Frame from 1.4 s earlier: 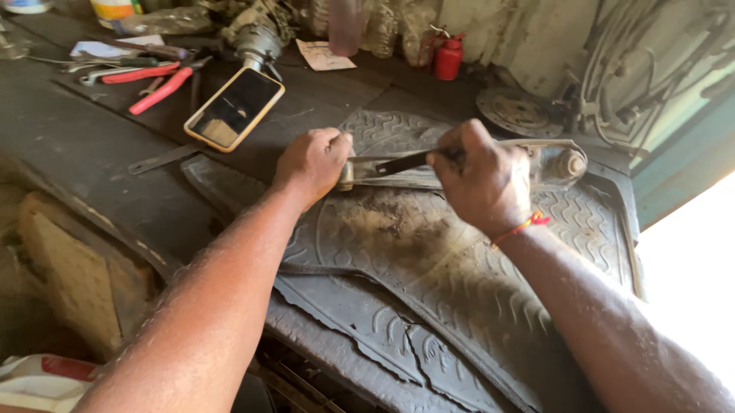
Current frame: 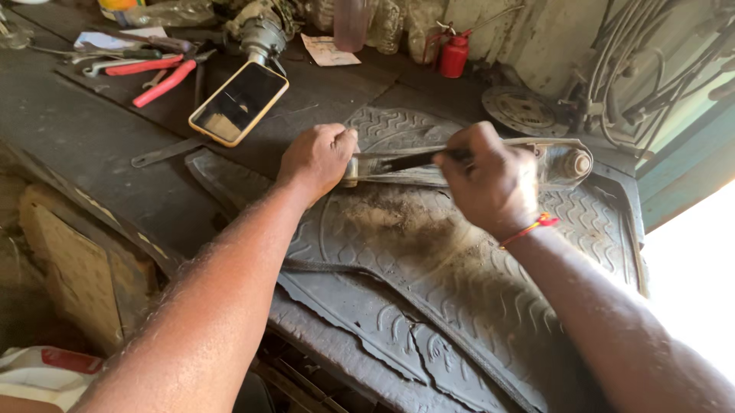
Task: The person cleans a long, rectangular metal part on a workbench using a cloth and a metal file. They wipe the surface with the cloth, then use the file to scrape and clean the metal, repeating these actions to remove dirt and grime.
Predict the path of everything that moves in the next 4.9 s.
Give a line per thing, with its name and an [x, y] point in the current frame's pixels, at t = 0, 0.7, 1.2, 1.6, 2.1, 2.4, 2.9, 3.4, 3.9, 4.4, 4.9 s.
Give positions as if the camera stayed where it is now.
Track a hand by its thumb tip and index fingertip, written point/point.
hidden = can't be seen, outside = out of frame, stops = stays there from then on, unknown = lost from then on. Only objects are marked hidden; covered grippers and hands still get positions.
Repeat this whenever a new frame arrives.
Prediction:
flat black metal file blade: [425, 158] [423, 156] [408, 160] [403, 166] [434, 164] [436, 165] [430, 164] [441, 164] [423, 173] [420, 170] [416, 165]
right hand: [437, 155]/[455, 145] [435, 156]/[453, 145] [422, 163]/[438, 149] [415, 170]/[431, 156] [449, 170]/[450, 156] [452, 173]/[445, 158] [450, 175]/[443, 159] [472, 167]/[456, 160] [434, 188]/[431, 173] [429, 183]/[427, 167] [420, 174]/[416, 166]

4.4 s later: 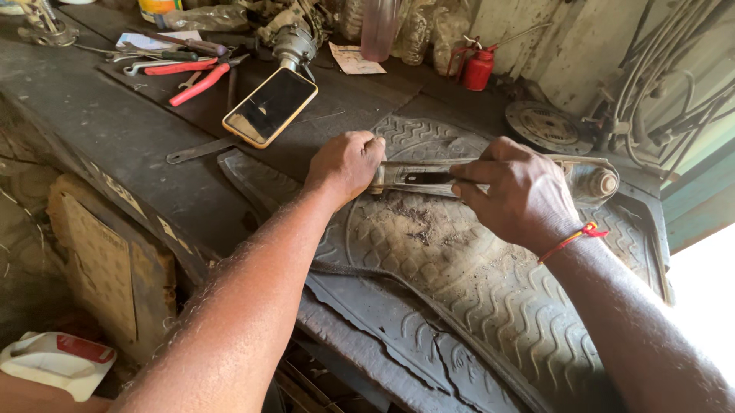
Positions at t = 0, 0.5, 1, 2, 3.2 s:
flat black metal file blade: [449, 178] [446, 172] [436, 173] [440, 172] [468, 173]
right hand: [458, 191]/[456, 175] [450, 181]/[446, 173] [447, 180]/[445, 189] [454, 187]/[453, 191] [480, 173]/[471, 179]

